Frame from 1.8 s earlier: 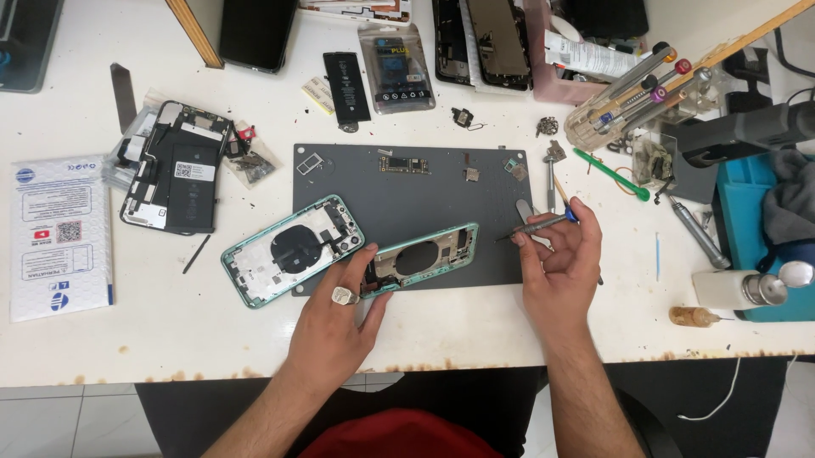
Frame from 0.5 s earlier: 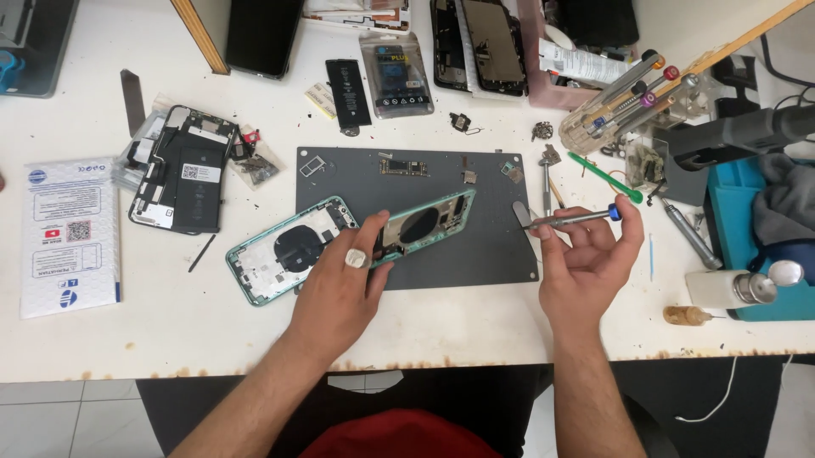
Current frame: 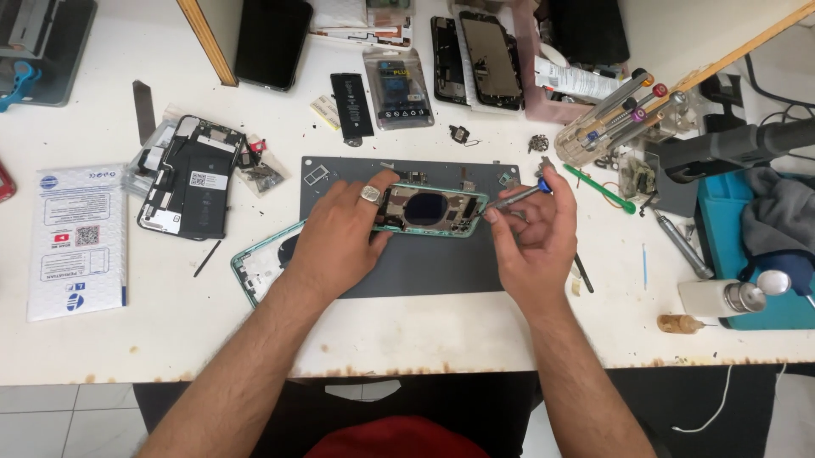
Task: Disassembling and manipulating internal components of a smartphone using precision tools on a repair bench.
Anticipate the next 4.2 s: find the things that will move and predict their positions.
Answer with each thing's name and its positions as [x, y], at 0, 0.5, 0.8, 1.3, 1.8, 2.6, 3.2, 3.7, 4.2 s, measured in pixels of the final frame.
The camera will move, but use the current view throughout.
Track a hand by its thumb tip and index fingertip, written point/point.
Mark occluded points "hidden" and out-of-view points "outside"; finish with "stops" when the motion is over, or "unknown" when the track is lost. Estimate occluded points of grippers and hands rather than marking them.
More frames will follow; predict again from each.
blue-capped precision screwdriver: [516, 198] [499, 211] [492, 212] [488, 212] [486, 212] [484, 211] [485, 205] [488, 204] [521, 207]
right hand: [494, 214]/[550, 170] [483, 227]/[523, 186] [479, 227]/[511, 189] [480, 225]/[507, 189] [478, 226]/[505, 190] [474, 221]/[501, 185] [490, 209]/[501, 178] [492, 205]/[503, 178] [517, 212]/[550, 183]

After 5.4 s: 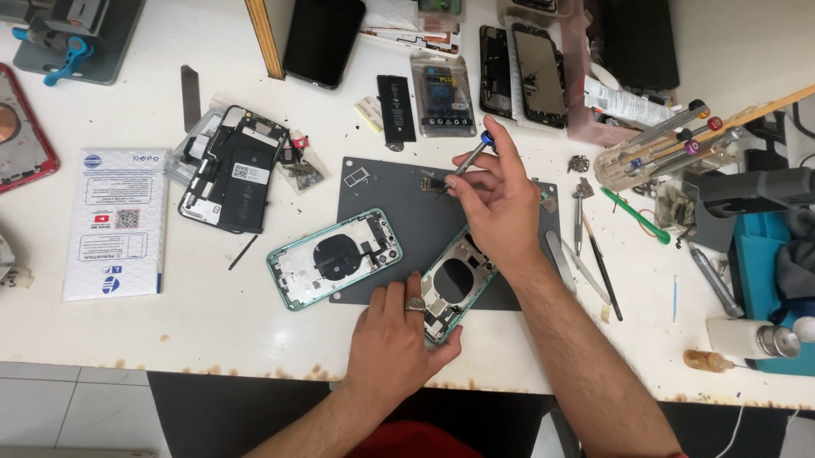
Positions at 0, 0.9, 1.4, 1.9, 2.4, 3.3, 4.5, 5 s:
green phone housing with beige interior: [455, 282] [451, 280] [449, 266] [448, 266] [451, 274] [451, 273] [459, 274] [458, 271]
blue-capped precision screwdriver: [470, 159] [465, 159] [466, 160] [458, 160] [441, 165] [527, 178] [572, 222] [576, 222]
left hand: [458, 325]/[412, 304] [460, 321]/[410, 277] [460, 311]/[413, 266] [456, 305]/[412, 268] [458, 308]/[415, 272] [462, 320]/[412, 275] [472, 316]/[416, 274] [472, 314]/[415, 272]
right hand: [452, 178]/[488, 121] [447, 177]/[479, 127] [452, 177]/[487, 130] [447, 180]/[478, 132] [432, 183]/[457, 146] [511, 194]/[555, 155] [548, 236]/[599, 196] [558, 233]/[603, 197]

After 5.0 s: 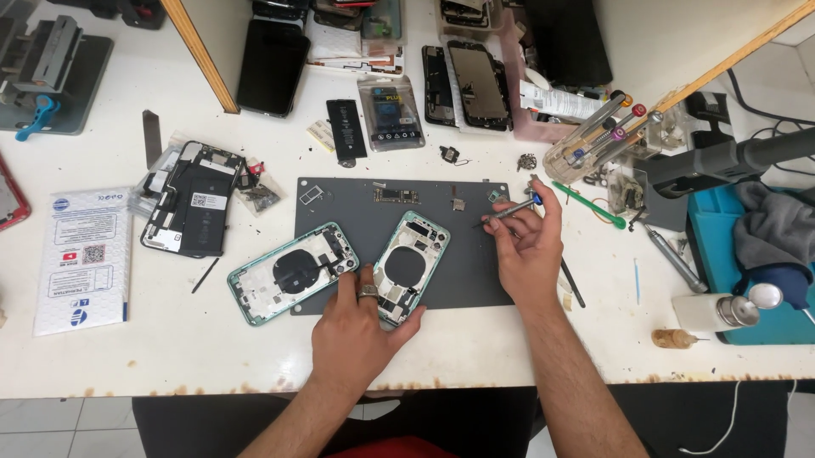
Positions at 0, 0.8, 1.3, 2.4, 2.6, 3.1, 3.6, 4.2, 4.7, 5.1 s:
blue-capped precision screwdriver: [511, 210] [511, 212] [514, 211] [466, 218] [466, 217] [457, 219] [458, 218] [461, 218] [534, 216] [506, 239]
left hand: [423, 307]/[365, 272] [423, 308]/[365, 271] [424, 307]/[366, 273] [424, 305]/[368, 279] [423, 305]/[372, 301] [424, 304]/[367, 274] [424, 306]/[368, 290] [423, 305]/[370, 298] [418, 316]/[366, 301] [277, 294]/[249, 320]
right hand: [497, 222]/[532, 184] [496, 225]/[530, 188] [496, 224]/[537, 189] [456, 232]/[482, 193] [456, 231]/[482, 193] [443, 229]/[467, 198] [455, 224]/[469, 196] [457, 229]/[473, 197] [520, 222]/[537, 192] [496, 234]/[487, 224]

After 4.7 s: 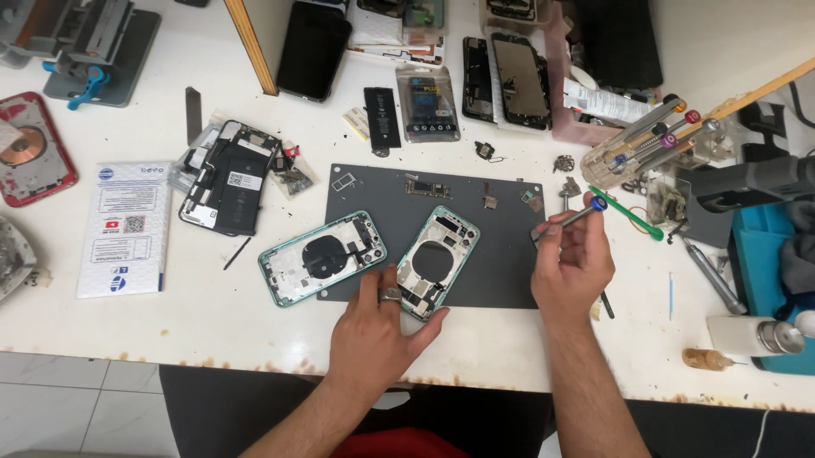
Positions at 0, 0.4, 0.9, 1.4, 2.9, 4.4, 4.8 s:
green phone housing with beige interior: [433, 262] [432, 262] [432, 262] [442, 276] [100, 247] stops
green phone housing with silver interior: [322, 258] [322, 258] [322, 258] [322, 258] [322, 258] [388, 263] [383, 234]
blue-capped precision screwdriver: [572, 219] [539, 241] [480, 231] [503, 250] [489, 278] [509, 259] [582, 220]
left hand: [444, 311]/[393, 292] [307, 277]/[278, 301] [417, 336]/[389, 293] [449, 332]/[415, 273] [194, 261]/[74, 224] [393, 307]/[396, 250] [396, 219]/[389, 202]
right hand: [557, 223]/[578, 193] [529, 234]/[520, 223] [472, 231]/[471, 219] [490, 247]/[493, 254] [487, 264]/[482, 263] [511, 261]/[500, 251] [586, 228]/[586, 207]

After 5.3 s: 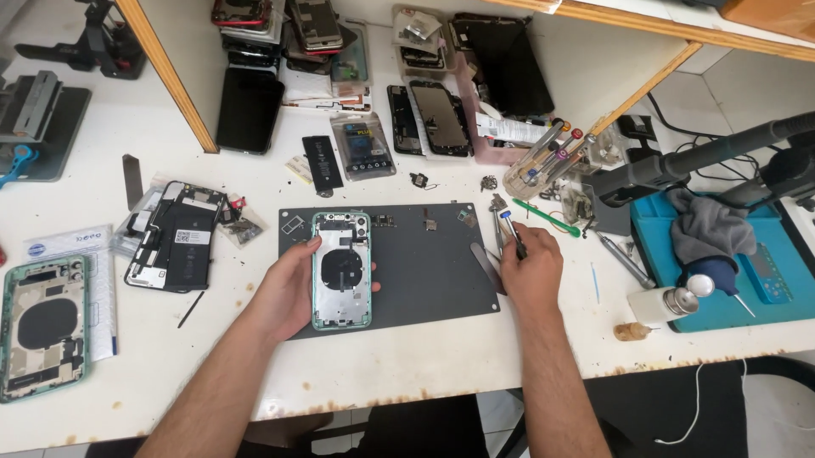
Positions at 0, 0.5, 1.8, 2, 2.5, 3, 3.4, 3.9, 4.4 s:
green phone housing with silver interior: [341, 271] [345, 272] [347, 278] [345, 279] [350, 286] [349, 282] stops
left hand: [322, 238]/[360, 242] [310, 230]/[363, 236] [349, 265]/[368, 265] [346, 264]/[362, 266] [342, 263]/[358, 269] [319, 245]/[359, 245] [327, 237]/[370, 251] stops
right hand: [517, 239]/[515, 224] [511, 249]/[516, 237] [365, 257]/[364, 242] [367, 251]/[360, 242] [371, 246]/[363, 240] [372, 245]/[357, 239] [365, 253]/[358, 236] [370, 253]/[363, 240] [371, 250]/[366, 237]

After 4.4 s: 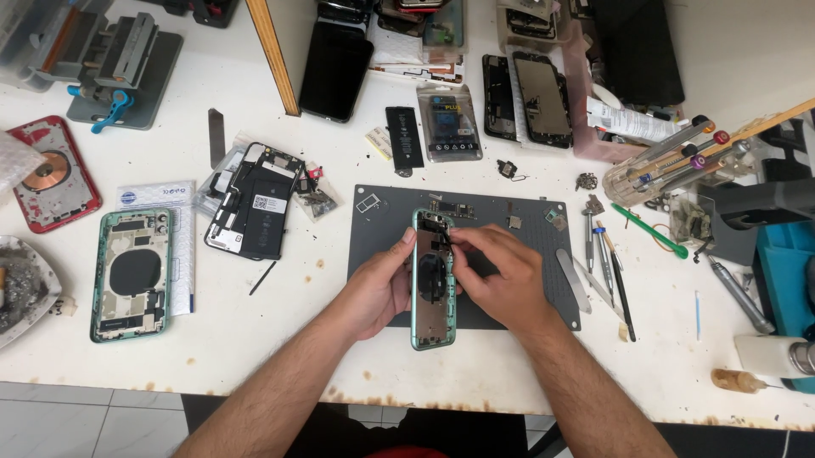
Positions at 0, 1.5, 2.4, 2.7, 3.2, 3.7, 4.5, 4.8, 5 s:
left hand: [415, 229]/[455, 254] [410, 225]/[451, 252] [396, 241]/[430, 243] [407, 248]/[439, 245] [414, 262]/[441, 263] [390, 242]/[431, 237] [456, 277]/[456, 268] [443, 263]/[445, 275] [454, 256]/[457, 276]
right hand: [454, 246]/[452, 233] [459, 245]/[452, 234] [457, 256]/[461, 236] [454, 251]/[471, 230] [456, 253]/[477, 228] [452, 268]/[466, 241] [476, 271]/[468, 232] [482, 272]/[474, 227] [491, 264]/[493, 222]

